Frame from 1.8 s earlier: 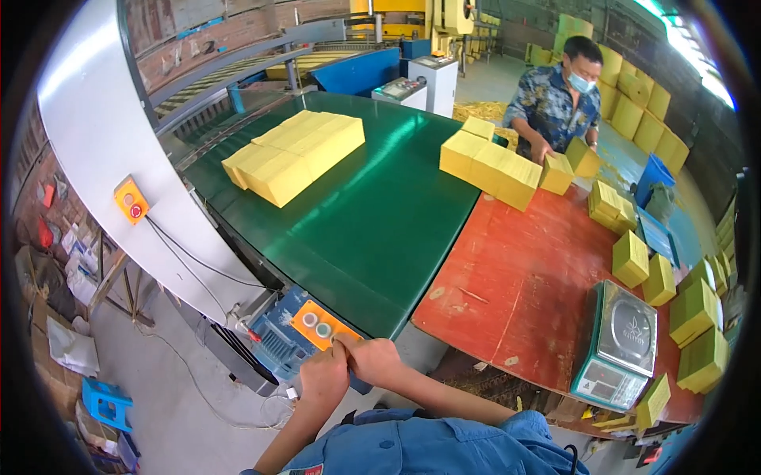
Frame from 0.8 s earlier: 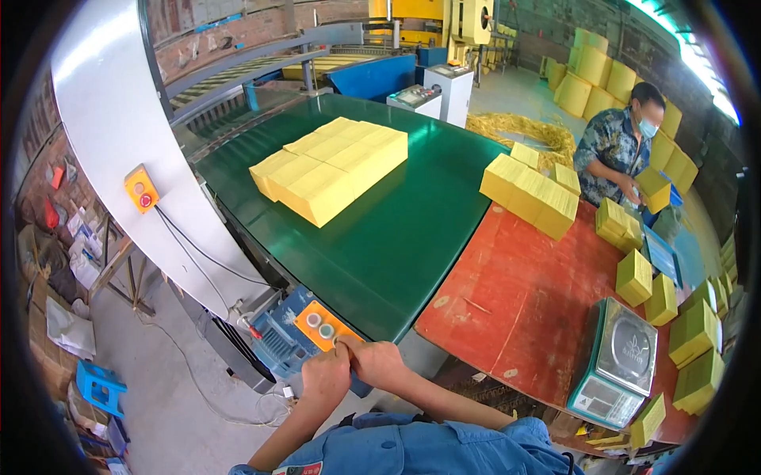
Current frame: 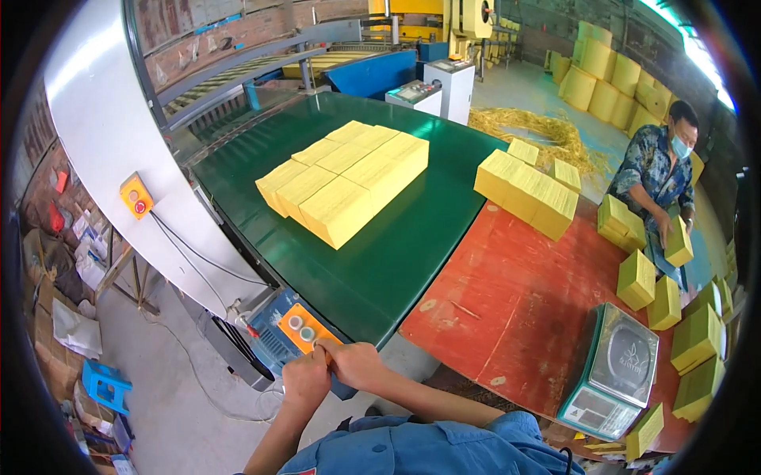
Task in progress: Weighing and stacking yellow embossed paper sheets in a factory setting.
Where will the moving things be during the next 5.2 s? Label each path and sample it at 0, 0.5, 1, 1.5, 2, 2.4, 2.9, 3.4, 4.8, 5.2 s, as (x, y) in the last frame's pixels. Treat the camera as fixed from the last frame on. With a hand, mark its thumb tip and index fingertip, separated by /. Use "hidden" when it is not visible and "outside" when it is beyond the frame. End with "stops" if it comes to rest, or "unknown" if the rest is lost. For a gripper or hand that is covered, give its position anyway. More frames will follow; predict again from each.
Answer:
yellow embossed paper stack: (337, 214) (337, 214) (337, 214) (337, 214) (369, 223) (380, 231) (389, 238) (391, 233) (404, 294) (427, 340)
left hand: (324, 363)/(319, 355) (323, 366)/(316, 354) (323, 365)/(319, 359) (376, 258)/(377, 236) (387, 253)/(385, 238) (386, 239)/(383, 226) (388, 231)/(384, 227) (386, 230)/(383, 213) (402, 298)/(394, 288) (410, 340)/(412, 325)
right hand: (330, 363)/(322, 344) (330, 364)/(319, 341) (332, 365)/(324, 344) (390, 260)/(394, 239) (397, 249)/(401, 234) (400, 238)/(407, 228) (401, 234)/(409, 226) (419, 234)/(423, 225) (407, 360)/(402, 353) (440, 372)/(427, 365)

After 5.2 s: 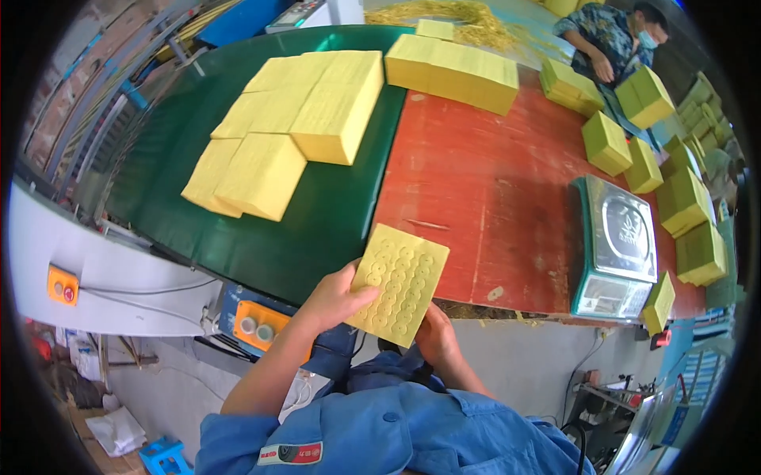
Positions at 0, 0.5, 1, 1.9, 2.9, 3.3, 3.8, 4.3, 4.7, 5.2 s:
yellow embossed paper stack: (395, 285) (524, 310) (655, 261) (642, 212) (636, 219) stops
yellow embossed paper stack: (329, 126) (329, 126) (329, 126) (329, 126) (329, 126) (331, 124) (334, 135) (348, 166) (396, 218) (507, 279)
left hand: (377, 289)/(372, 266) (530, 322)/(524, 268) (650, 267)/(647, 255) (647, 259)/(648, 230) (435, 221)/(423, 188) (325, 141)/(308, 126) (331, 147)/(312, 135) (326, 165)/(316, 170) (375, 212)/(372, 213) (489, 282)/(476, 275)
right hand: (426, 303)/(408, 299) (540, 324)/(517, 306) (680, 297)/(659, 272) (654, 235)/(656, 222) (448, 194)/(438, 174) (332, 114)/(328, 94) (334, 117)/(332, 103) (339, 143)/(342, 124) (396, 192)/(395, 163) (550, 290)/(553, 264)

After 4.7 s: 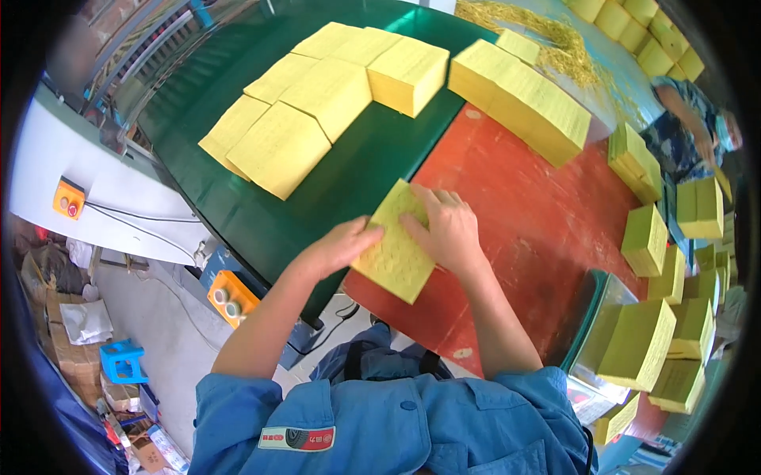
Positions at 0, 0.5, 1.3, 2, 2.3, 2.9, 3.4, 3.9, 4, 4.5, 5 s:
yellow embossed paper stack: (636, 344) (636, 344) (636, 344) (636, 344) (636, 344) (636, 344) (621, 365) (638, 365) (640, 371) stops
yellow embossed paper stack: (400, 242) (482, 345) (474, 366) (682, 345) (672, 332) (666, 325) (667, 308) (671, 319) stops
left hand: (379, 229)/(380, 224) (461, 345)/(455, 328) (457, 382)/(460, 357) (690, 374)/(677, 344) (692, 352)/(672, 323) (685, 339)/(659, 317) (658, 322)/(657, 307) (659, 356)/(655, 320) (655, 369)/(649, 330) (622, 400)/(629, 358) (580, 414)/(590, 381)
right hand: (408, 218)/(419, 186) (516, 375)/(533, 352) (488, 397)/(483, 383) (678, 384)/(671, 360) (678, 357)/(663, 345) (673, 356)/(659, 339) (680, 342)/(674, 313) (670, 362)/(666, 335) (665, 374)/(664, 346) (649, 415)/(653, 384) (626, 430)/(627, 404)

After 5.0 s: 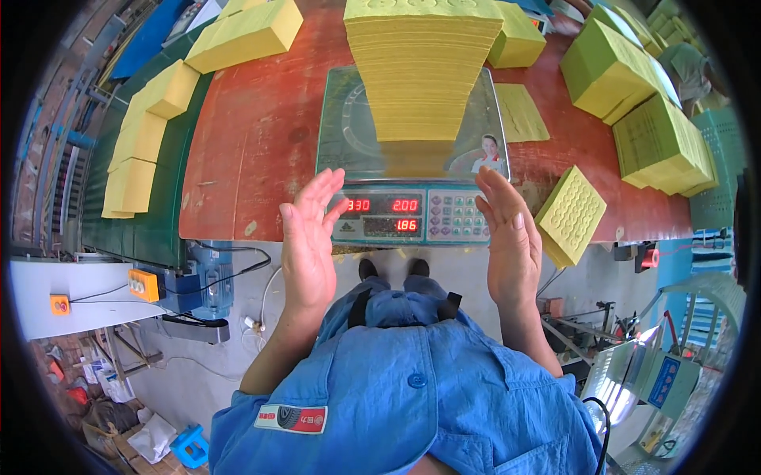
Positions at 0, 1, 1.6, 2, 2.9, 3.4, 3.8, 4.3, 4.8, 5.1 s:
thin bunch of yellow embossed sheets: hidden outside outside (423, 0) (518, 232) (568, 218) (566, 222) (557, 209) (568, 212) (568, 212)
left hand: (276, 206)/(330, 170) (366, 61)/(358, 12) (369, 27)/(375, 12) (344, 96)/(327, 65) (481, 228)/(490, 224) (539, 205)/(541, 195) (539, 224)/(534, 207) (537, 235)/(527, 214) (454, 219)/(462, 207) (345, 200)/(356, 189)
right hand: (519, 210)/(494, 173) (496, 86)/(504, 29) (486, 33)/(485, 13) (520, 78)/(522, 61) (528, 276)/(547, 256) (569, 253)/(579, 243) (570, 264)/(572, 249) (582, 236)/(583, 218) (522, 232)/(526, 219) (476, 218)/(475, 205)

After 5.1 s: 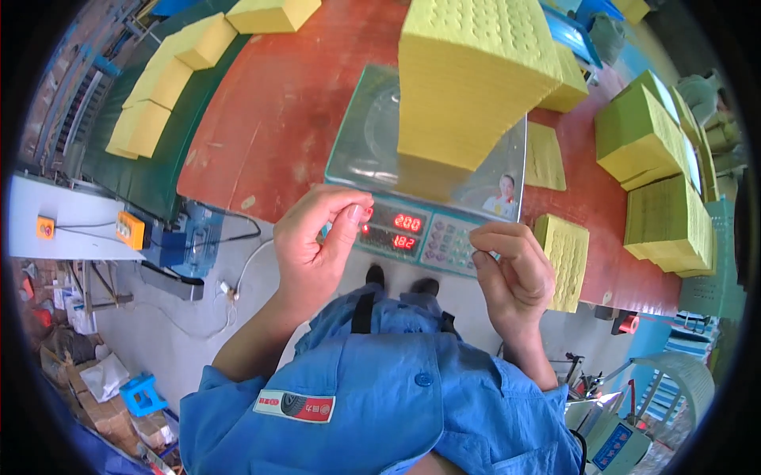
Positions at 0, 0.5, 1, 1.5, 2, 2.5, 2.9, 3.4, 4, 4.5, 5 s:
yellow embossed paper stack: (449, 137) (449, 137) (442, 208) (472, 197) (533, 223) (605, 230) (618, 244) (617, 234) (628, 222) stops
yellow embossed paper stack: (472, 59) (472, 59) (486, 117) (489, 124) (564, 157) (643, 186) (664, 208) stops
left hand: (350, 208)/(364, 199) (387, 49)/(409, 57) (407, 133)/(413, 125) (381, 59)/(430, 72) (481, 70)/(510, 98) (649, 174)/(634, 177) (651, 204)/(634, 190) (656, 188)/(642, 173) (520, 298)/(533, 279) (209, 329)/(211, 315) (150, 223)/(155, 214)
right hand: (476, 257)/(480, 245) (526, 129)/(518, 112) (511, 197)/(499, 172) (483, 239)/(474, 226) (553, 246)/(527, 226) (618, 240)/(606, 226) (611, 274)/(609, 262) (607, 254)/(607, 243) (591, 291)/(567, 264) (268, 322)/(244, 299) (166, 180)/(158, 173)

